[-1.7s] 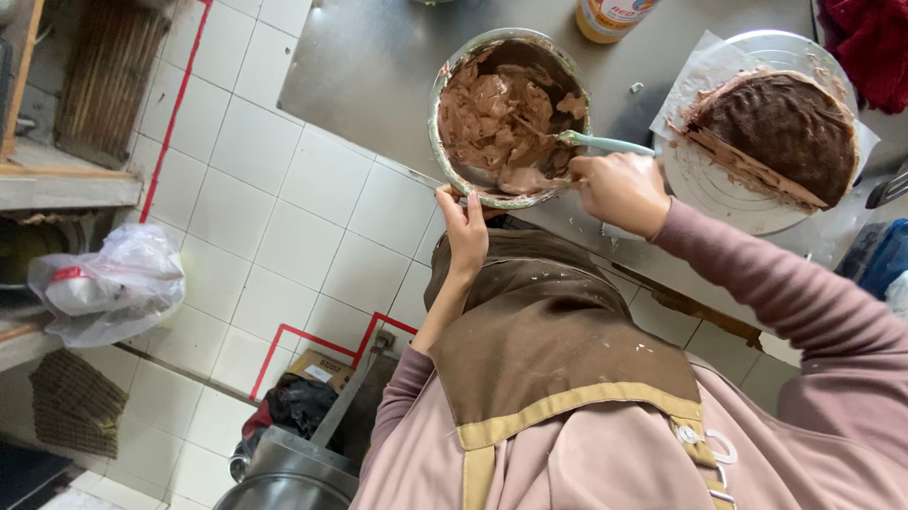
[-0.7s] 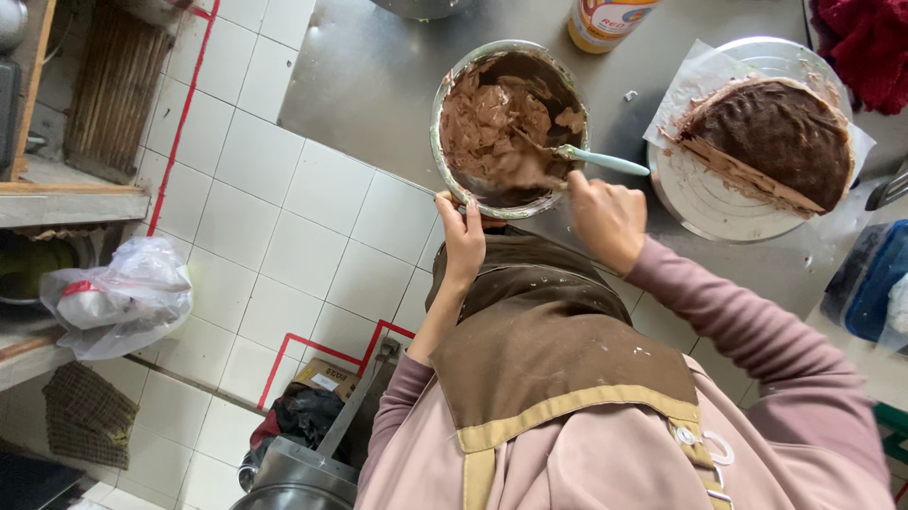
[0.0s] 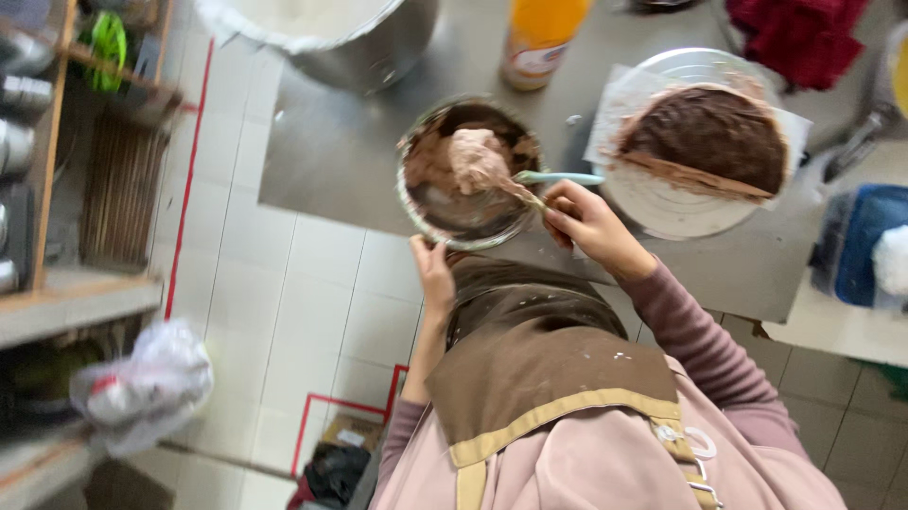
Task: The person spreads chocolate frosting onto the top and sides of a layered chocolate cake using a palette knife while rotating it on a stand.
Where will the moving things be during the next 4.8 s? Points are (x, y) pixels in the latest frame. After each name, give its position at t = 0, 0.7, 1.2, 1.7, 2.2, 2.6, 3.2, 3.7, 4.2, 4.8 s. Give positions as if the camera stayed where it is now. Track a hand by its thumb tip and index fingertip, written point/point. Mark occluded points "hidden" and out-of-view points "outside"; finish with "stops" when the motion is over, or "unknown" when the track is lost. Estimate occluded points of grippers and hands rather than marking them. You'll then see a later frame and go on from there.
green-handled spoon: (516, 191) (772, 198) (484, 203) (475, 197) stops
palette knife with light blue handle: (529, 177) (529, 177) (529, 177) (588, 184) (806, 165) (832, 127) (755, 154) (783, 141) (743, 166) (776, 153)
half-round layered chocolate cake on paper: (702, 140) (702, 140) (702, 140) (702, 140) (730, 128) (748, 105) (739, 109) (740, 101) (739, 108) (731, 107)
round metal cake turntable: (690, 143) (690, 143) (690, 143) (690, 143) (718, 129) (739, 111) (729, 114) (729, 107) (727, 113) (717, 113)
left hand: (440, 241)/(439, 236) (416, 235)/(428, 237) (406, 237)/(424, 228) (408, 225)/(394, 218) (611, 103)/(605, 100) (624, 139)/(643, 137) (618, 150)/(635, 153) (611, 150)/(631, 149) (602, 150)/(621, 149) (600, 157)/(622, 157)
right hand: (547, 214)/(545, 212) (787, 224)/(791, 238) (549, 183)/(549, 170) (627, 218)/(618, 212) (800, 190)/(823, 176) (835, 154)/(843, 158) (770, 170)/(778, 173) (792, 158)/(806, 167) (765, 181)/(778, 188) (787, 171)/(799, 175)

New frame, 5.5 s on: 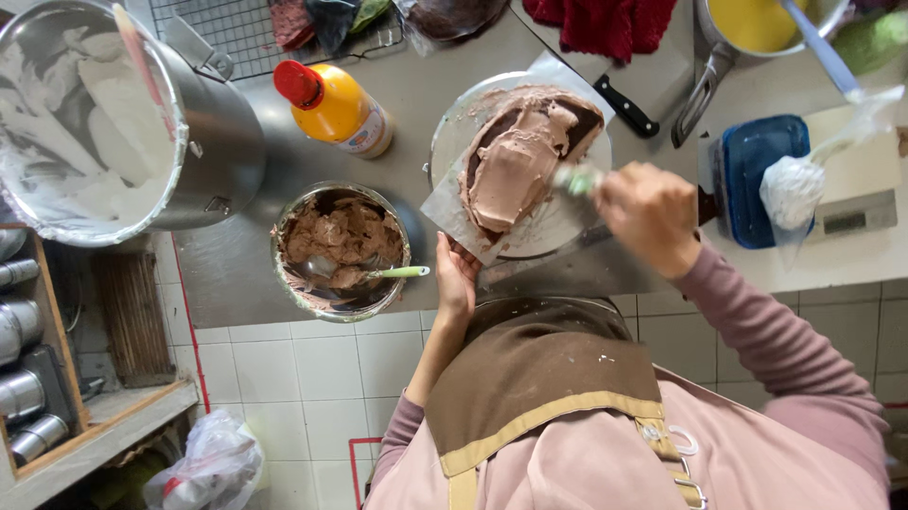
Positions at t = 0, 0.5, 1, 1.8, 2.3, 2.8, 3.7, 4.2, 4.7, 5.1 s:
palette knife with light blue handle: (572, 178) (535, 209) (562, 140) (543, 168) (573, 135) (572, 133) (584, 179) (610, 164) (635, 145) (621, 146)
half-round layered chocolate cake on paper: (526, 157) (524, 148) (521, 153) (522, 154) (521, 156) (522, 155) (527, 158) (537, 163) (544, 155) (542, 154)
round metal cake turntable: (521, 166) (520, 164) (520, 166) (523, 165) (527, 165) (525, 165) (524, 170) (532, 173) (539, 165) (536, 163)
left hand: (436, 234)/(470, 220) (440, 234)/(467, 221) (433, 232)/(465, 219) (444, 236)/(465, 225) (447, 241)/(477, 232) (444, 234)/(471, 225) (429, 236)/(450, 218) (433, 241)/(453, 216) (442, 247)/(453, 220) (443, 247)/(467, 215)
right hand: (593, 185)/(609, 187) (561, 211)/(571, 208) (577, 151)/(594, 151) (564, 171)/(583, 179) (587, 149)/(602, 153) (595, 133)/(611, 132) (612, 180)/(629, 181) (619, 188)/(637, 186) (653, 152)/(670, 156) (643, 148)/(662, 152)

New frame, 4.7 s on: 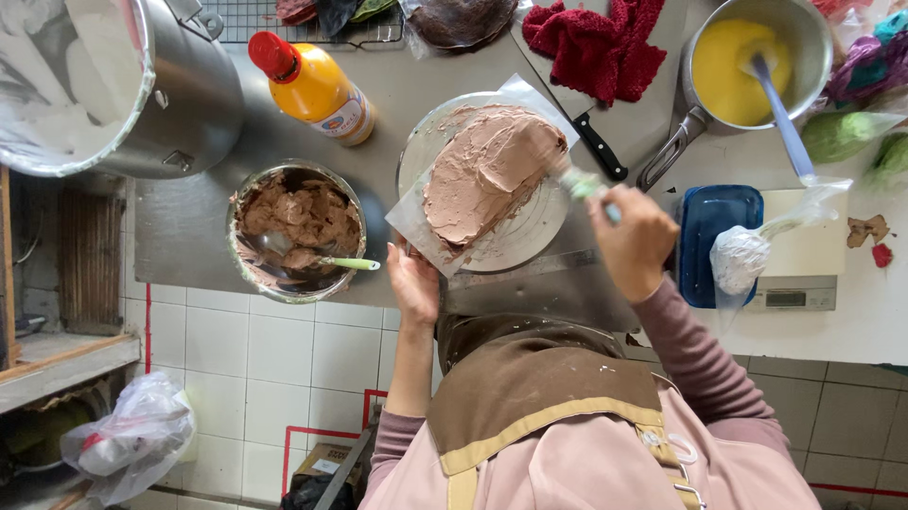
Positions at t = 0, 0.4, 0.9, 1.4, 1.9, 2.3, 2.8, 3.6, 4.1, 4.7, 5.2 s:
palette knife with light blue handle: (579, 181) (566, 180) (506, 223) (468, 233) (459, 236) (479, 241) (500, 238) (547, 175) (505, 179) (552, 183) (527, 226)
left hand: (385, 246)/(404, 222) (385, 245)/(418, 219) (381, 239)/(409, 217) (368, 236)/(417, 222) (372, 236)/(411, 217) (370, 235)/(406, 215) (366, 236)/(402, 214) (372, 241)/(412, 224) stops
right hand: (594, 191)/(609, 198) (586, 186)/(603, 193) (537, 219)/(550, 225) (489, 241)/(498, 235) (480, 240)/(490, 234) (501, 253)/(513, 257) (518, 249)/(530, 254) (553, 190)/(570, 199) (515, 187)/(531, 190) (562, 197)/(579, 204) (543, 241)/(559, 244)

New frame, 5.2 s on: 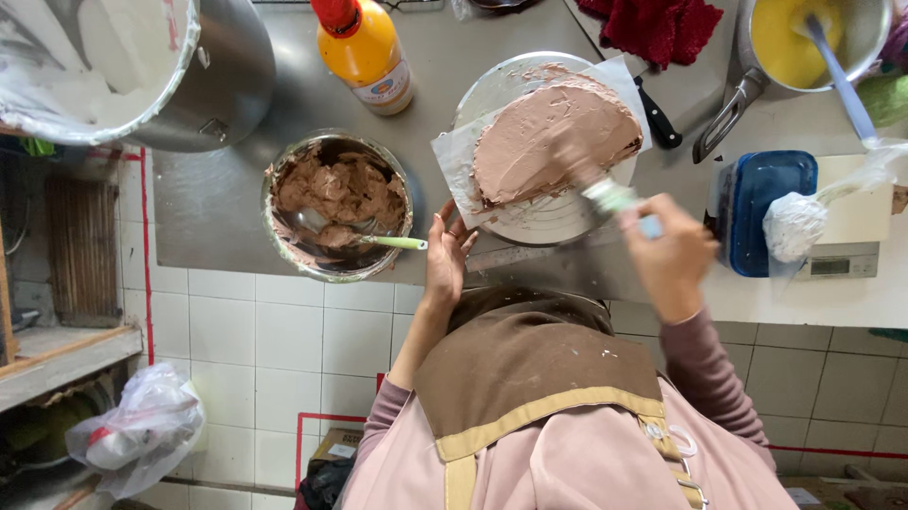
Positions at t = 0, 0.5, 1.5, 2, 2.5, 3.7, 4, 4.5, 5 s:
palette knife with light blue handle: (606, 194) (392, 233) (410, 230) stops
thin dark chocolate crepe layer: (499, 4) outside outside outside outside outside outside (618, 43) (606, 160)
left hand: (434, 217)/(454, 198) (419, 252)/(405, 241) (440, 54)/(435, 24) outside outside outside outside (584, 51)/(607, 6) (577, 149)/(576, 98)
right hand: (624, 209)/(640, 211) (428, 249)/(427, 236) (507, 8)/outside outside outside outside outside (630, 46)/outside (609, 153)/(599, 115)

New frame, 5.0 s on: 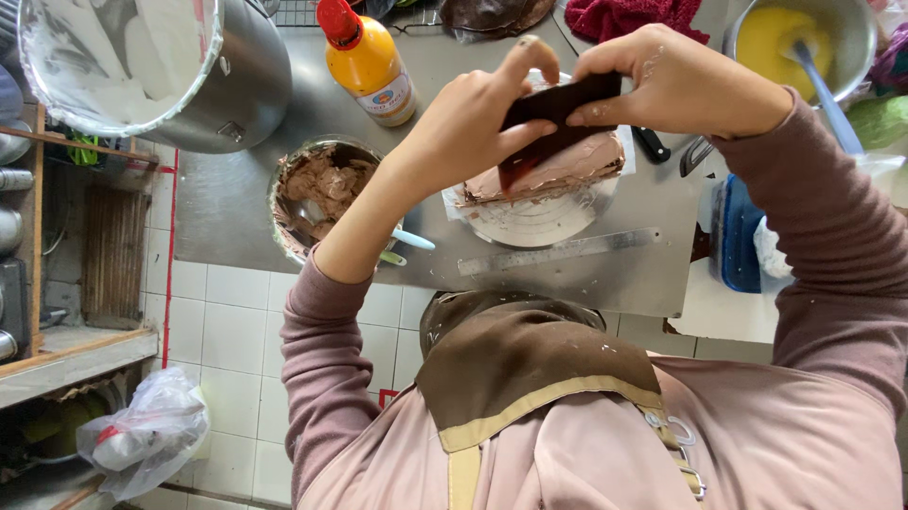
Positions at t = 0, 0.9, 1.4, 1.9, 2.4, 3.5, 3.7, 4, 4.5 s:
half-round layered chocolate cake on paper: (546, 167) (546, 167) (546, 167) (546, 167) (546, 167) (536, 147) (542, 143) (542, 152) (556, 148)
round metal cake turntable: (538, 169) (538, 169) (538, 169) (538, 169) (538, 169) (542, 149) (544, 145) (539, 149) (542, 140)
thin dark chocolate crepe layer: (558, 116) (527, 87) (535, 127) (537, 139) (539, 141) (537, 136) (543, 133) (545, 142) (556, 139)
left hand: (549, 124)/(545, 75) (464, 103)/(460, 93) (466, 160)/(476, 146) (468, 177)/(481, 166) (463, 186)/(479, 171) (539, 165)/(539, 114) (510, 147)/(507, 107) (417, 128)/(419, 120) (393, 157)/(397, 139)
right hand: (579, 129)/(569, 94) (608, 71)/(604, 54) (616, 130)/(605, 118) (618, 158)/(604, 147) (623, 166)/(614, 155) (537, 183)/(551, 128) (531, 175)/(553, 120) (493, 166)/(495, 116) (477, 174)/(486, 136)

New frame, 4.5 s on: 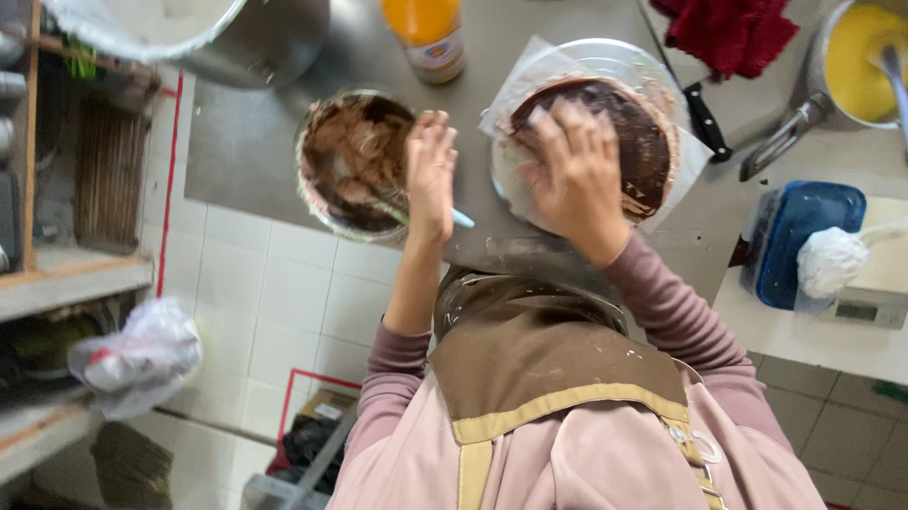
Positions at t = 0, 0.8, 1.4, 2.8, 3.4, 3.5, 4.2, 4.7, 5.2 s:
green-handled spoon: (375, 203) (370, 194) (414, 188) (391, 186) (397, 180) (395, 181) (393, 191) (393, 192) (375, 219)
round metal cake turntable: (586, 139) (566, 140) stops
left hand: (427, 138)/(430, 117) (377, 228)/(370, 224) (376, 239)/(411, 217) (342, 234)/(338, 201) (355, 219)/(359, 199) (348, 218)/(356, 202) (314, 230)/(316, 211) (344, 224)/(339, 191) (297, 227)/(318, 181)
right hand: (517, 169)/(532, 130) (416, 198)/(402, 181) (475, 195)/(477, 189) (443, 183)/(430, 174) (447, 180)/(432, 166) (443, 181)/(429, 168) (442, 189)/(430, 177) (443, 187)/(434, 176) (429, 218)/(419, 209)

